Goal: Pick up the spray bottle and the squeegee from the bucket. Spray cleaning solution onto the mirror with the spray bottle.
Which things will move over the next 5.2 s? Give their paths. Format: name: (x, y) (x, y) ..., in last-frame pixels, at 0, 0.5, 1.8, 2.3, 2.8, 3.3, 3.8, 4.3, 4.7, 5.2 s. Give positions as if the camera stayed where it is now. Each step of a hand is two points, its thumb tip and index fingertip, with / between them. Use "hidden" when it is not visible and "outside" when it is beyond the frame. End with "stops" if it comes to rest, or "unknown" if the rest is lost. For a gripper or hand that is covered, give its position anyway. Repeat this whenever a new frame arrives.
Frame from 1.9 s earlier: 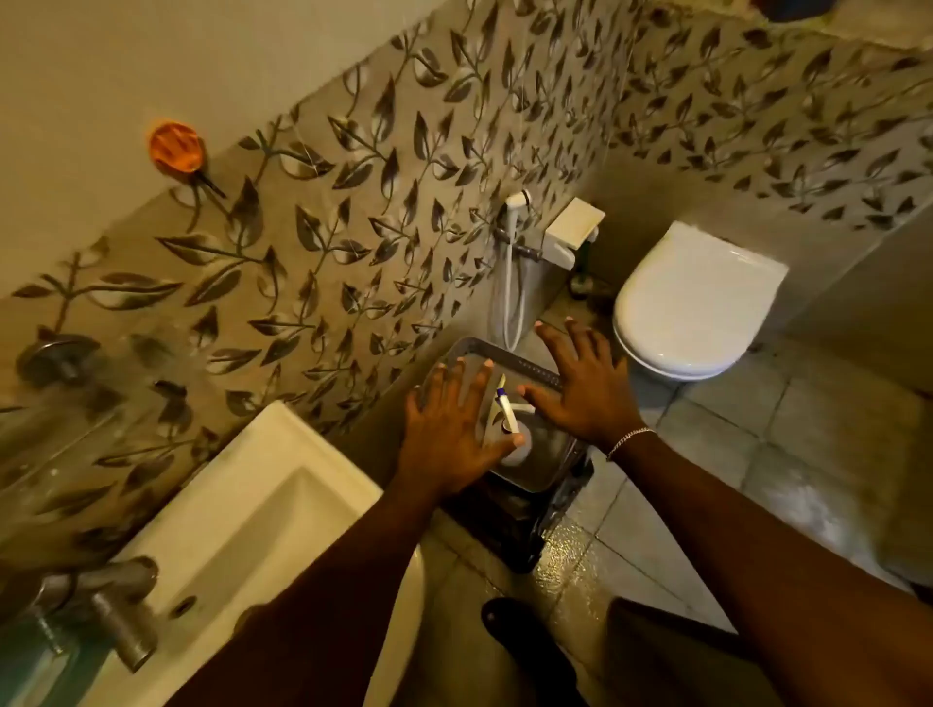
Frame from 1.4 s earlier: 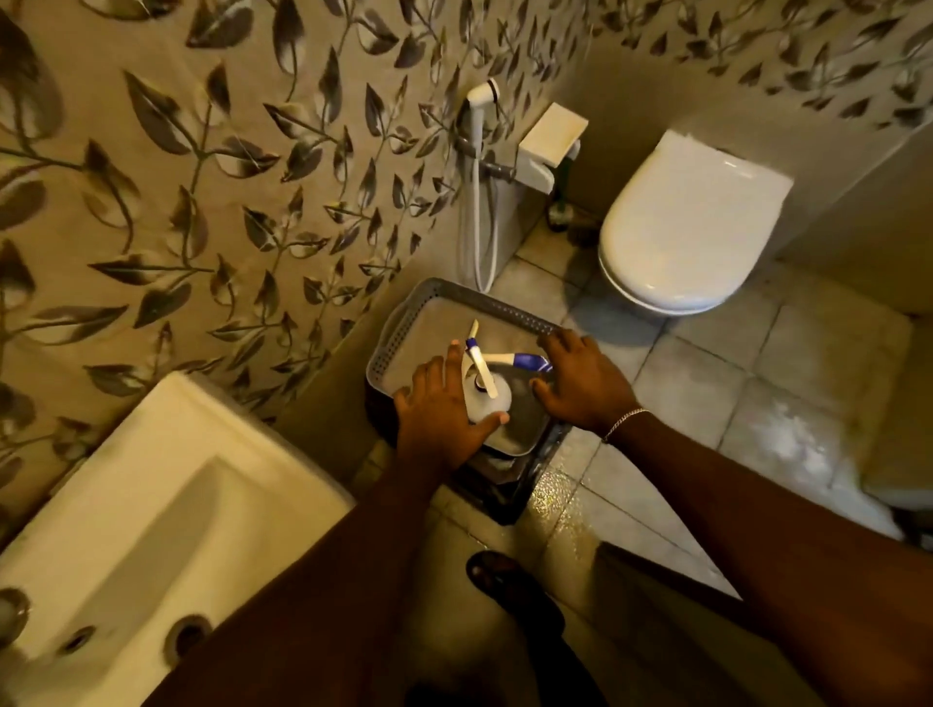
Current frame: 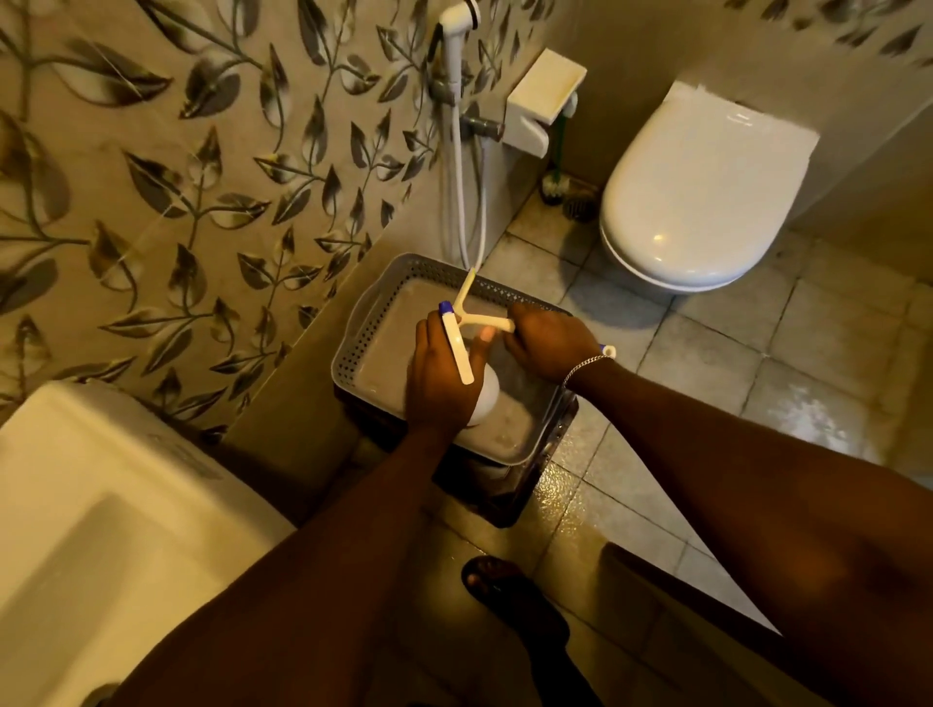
white spray bottle with blue nozzle: (478, 389) (431, 350) hidden hidden hidden hidden hidden hidden hidden hidden
white squeegee with blue grip: (488, 321) (479, 257) hidden hidden hidden hidden hidden hidden hidden hidden
left hand: (488, 327)/(453, 322) (436, 269)/(394, 263) unknown
right hand: (503, 332)/(512, 327) (500, 284)/(515, 281) unknown

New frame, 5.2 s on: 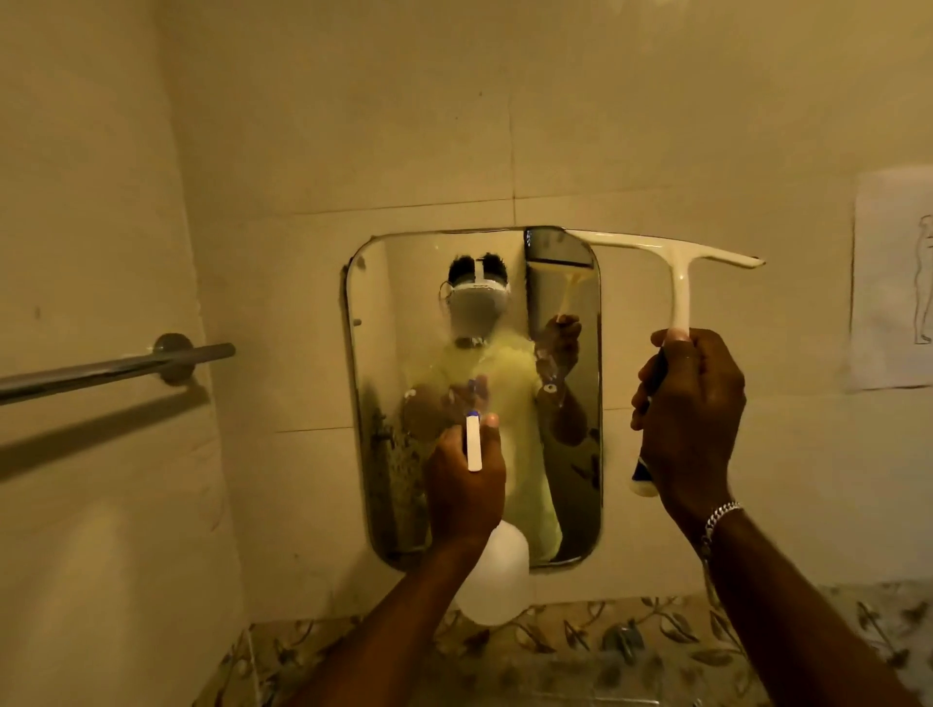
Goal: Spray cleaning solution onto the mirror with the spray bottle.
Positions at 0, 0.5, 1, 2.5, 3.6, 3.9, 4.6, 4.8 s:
white spray bottle with blue nozzle: (494, 561) (442, 576) (410, 618) (543, 696) outside outside outside outside
white squeegee with blue grip: (681, 290) (632, 299) (603, 313) (688, 347) (670, 478) (661, 508) (622, 527) (607, 527)
left hand: (488, 419)/(490, 439) (437, 436)/(438, 443) (406, 478)/(409, 489) (555, 545)/(552, 567) (581, 572)/(576, 591) (575, 597)/(571, 613) (504, 627)/(498, 649) (470, 628)/(466, 649)
right hand: (683, 335)/(653, 340) (636, 342)/(609, 349) (609, 354)/(582, 367) (698, 396)/(664, 400) (684, 530)/(656, 535) (676, 558)/(647, 563) (638, 577)/(614, 593) (624, 577)/(600, 592)

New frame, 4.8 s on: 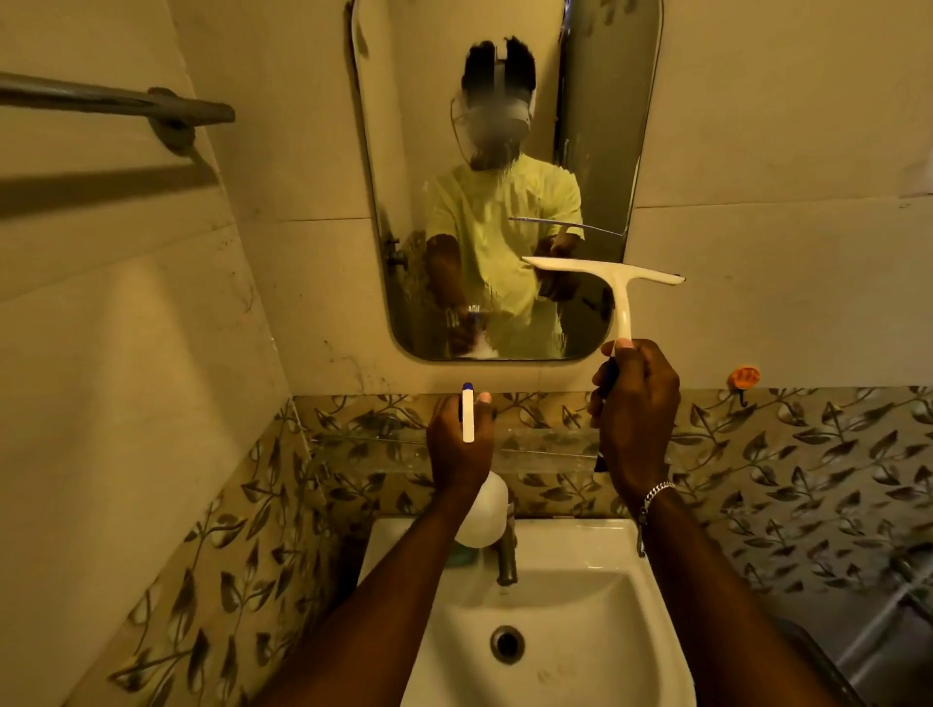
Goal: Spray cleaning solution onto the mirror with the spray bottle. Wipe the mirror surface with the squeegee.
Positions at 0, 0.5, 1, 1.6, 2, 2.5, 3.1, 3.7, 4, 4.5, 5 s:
white spray bottle with blue nozzle: (483, 503) (452, 501) (429, 470) (369, 422) (348, 402) (353, 392) (344, 410) (392, 402) (436, 382) (451, 379) (447, 381)
white squeegee with blue grip: (621, 305) (586, 310) (575, 304) (441, 24) outside (406, 40) (430, 353) (500, 299) (553, 173) outside (538, 43)
left hand: (482, 395)/(478, 411) (447, 390)/(445, 407) (419, 354)/(422, 370) (356, 310)/(357, 312) (337, 283)/(340, 291) (343, 279)/(345, 285) (335, 297)/(340, 306) (391, 289)/(394, 299) (440, 267)/(441, 273) (453, 264)/(455, 270) (448, 278)/(448, 275)
right hand: (629, 345)/(604, 360) (593, 347)/(569, 365) (577, 343)/(557, 362) (451, 46)/(437, 83) outside/(410, 11) (411, 56)/(406, 85) (427, 380)/(417, 386) (502, 328)/(479, 341) (560, 203)/(536, 238) outside/(528, 36) (544, 68)/(530, 94)

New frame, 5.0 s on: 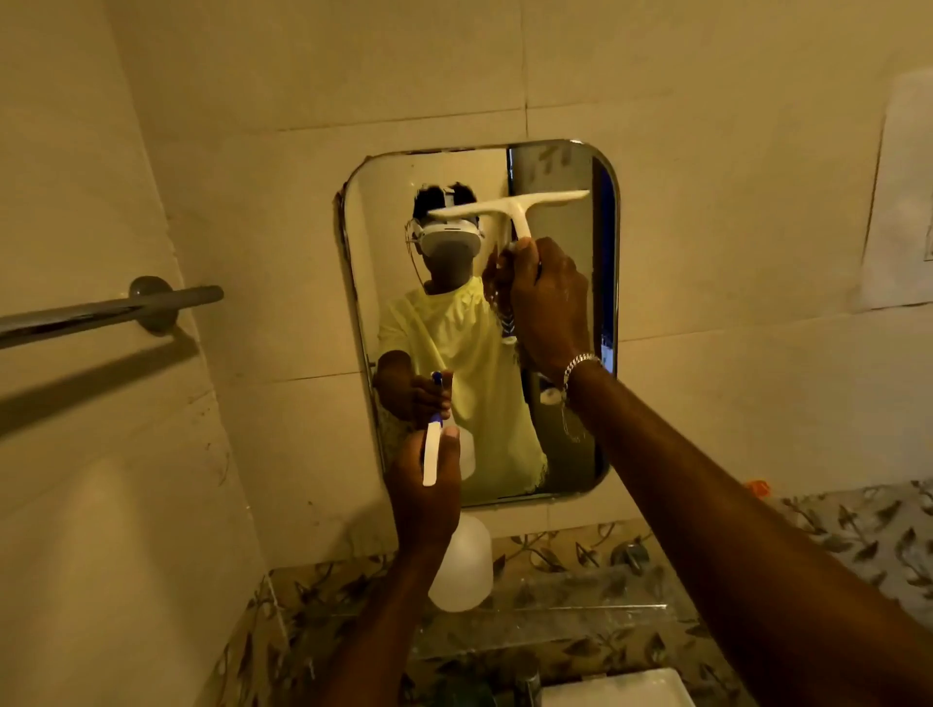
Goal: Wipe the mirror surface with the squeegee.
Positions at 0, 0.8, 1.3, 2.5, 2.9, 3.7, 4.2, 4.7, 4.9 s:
white spray bottle with blue nozzle: (461, 552) (457, 571) (480, 546) (519, 542) (581, 532) (615, 654) (532, 645) (474, 611) (476, 596)
white squeegee with blue grip: (520, 222) (548, 491) (598, 194) (615, 562) (668, 566) (707, 596) (690, 604) (659, 604) (653, 597)
left hand: (450, 432)/(449, 429) (447, 445)/(446, 443) (466, 418)/(467, 423) (509, 416)/(509, 425) (568, 408)/(569, 428) (592, 522)/(588, 529) (492, 530)/(490, 537) (435, 492)/(434, 496) (445, 474)/(444, 481)
right hand: (529, 241)/(516, 260) (556, 516)/(540, 540) (614, 205)/(593, 241) (623, 589)/(605, 616) (679, 594)/(659, 623) (721, 625)/(695, 643) (704, 634)/(687, 670) (675, 632)/(658, 670) (667, 623)/(649, 665)

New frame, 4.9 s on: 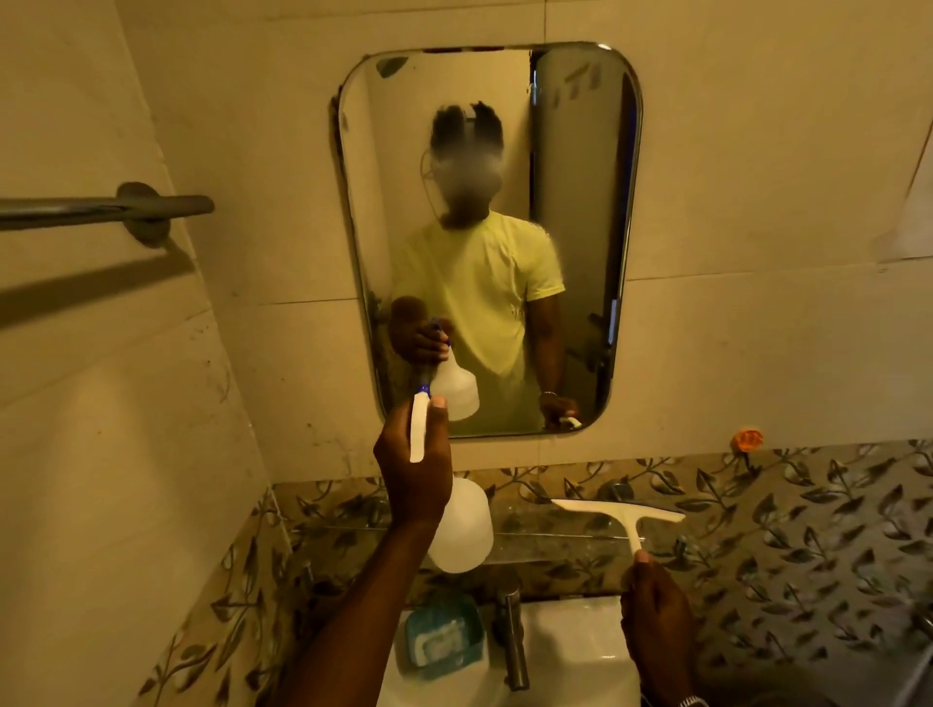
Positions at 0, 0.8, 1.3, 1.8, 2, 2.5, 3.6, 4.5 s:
white spray bottle with blue nozzle: (459, 515) (460, 434) (453, 390) (440, 407) (435, 410) (421, 407) (415, 396) (411, 423)
white squeegee with blue grip: (631, 529) (638, 525) (645, 502) (664, 282) (640, 122) (591, 59) (574, 219) (562, 384)
left hand: (436, 401)/(436, 409) (434, 315)/(429, 317) (424, 253)/(424, 262) (413, 268)/(413, 272) (418, 270)/(416, 273) (407, 269)/(405, 273) (396, 278)/(396, 283) (393, 291)/(401, 299)
right hand: (642, 552)/(620, 588) (643, 548)/(624, 586) (651, 526)/(628, 560) (668, 320)/(636, 329) (643, 157)/(613, 178) (603, 77)/(579, 118) (576, 259)/(565, 259) (572, 414)/(550, 416)

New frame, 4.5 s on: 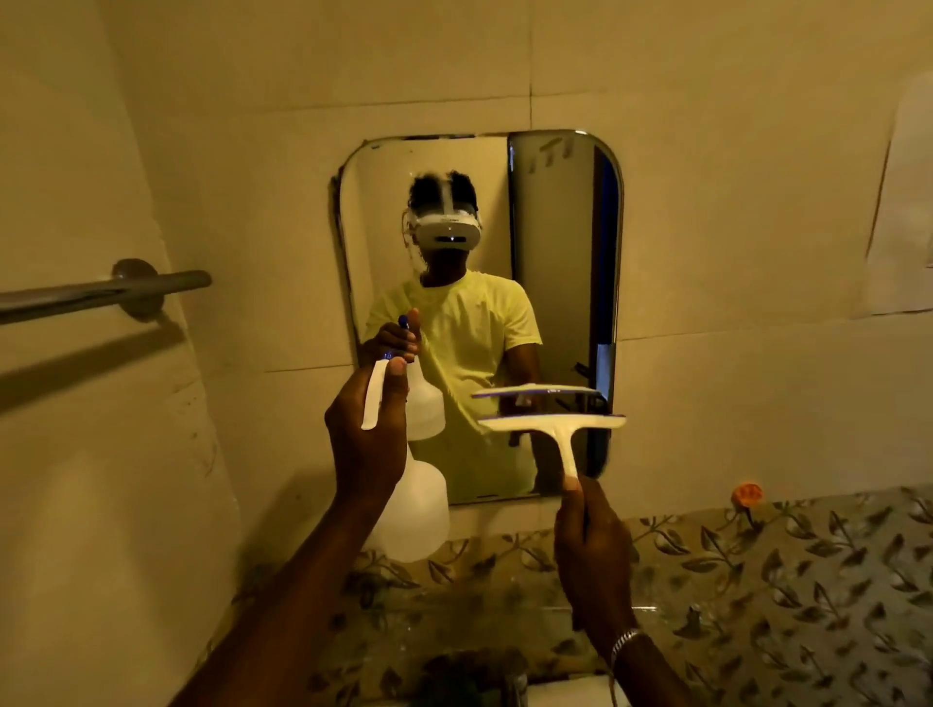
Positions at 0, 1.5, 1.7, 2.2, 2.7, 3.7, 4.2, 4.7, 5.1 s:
white spray bottle with blue nozzle: (413, 499) (356, 496) (356, 505) (323, 522) (308, 516) (352, 561) (353, 552) (357, 566) (381, 566)
white squeegee with blue grip: (564, 448) (484, 414) (500, 506) (461, 320) (402, 174) (490, 406) (481, 166) (531, 529) (568, 353)
left hand: (394, 363)/(400, 368) (338, 362)/(349, 373) (338, 368)/(349, 375) (297, 375)/(320, 386) (276, 367)/(297, 385) (333, 411)/(345, 429) (324, 406)/(341, 425) (335, 423)/(349, 436) (364, 425)/(374, 433)
right hand: (577, 480)/(553, 482) (486, 449)/(490, 421) (502, 540)/(498, 529) (467, 348)/(450, 348) (394, 221)/(400, 216) (495, 441)/(477, 437) (496, 179)/(476, 206) (538, 552)/(521, 563) (573, 383)/(554, 390)

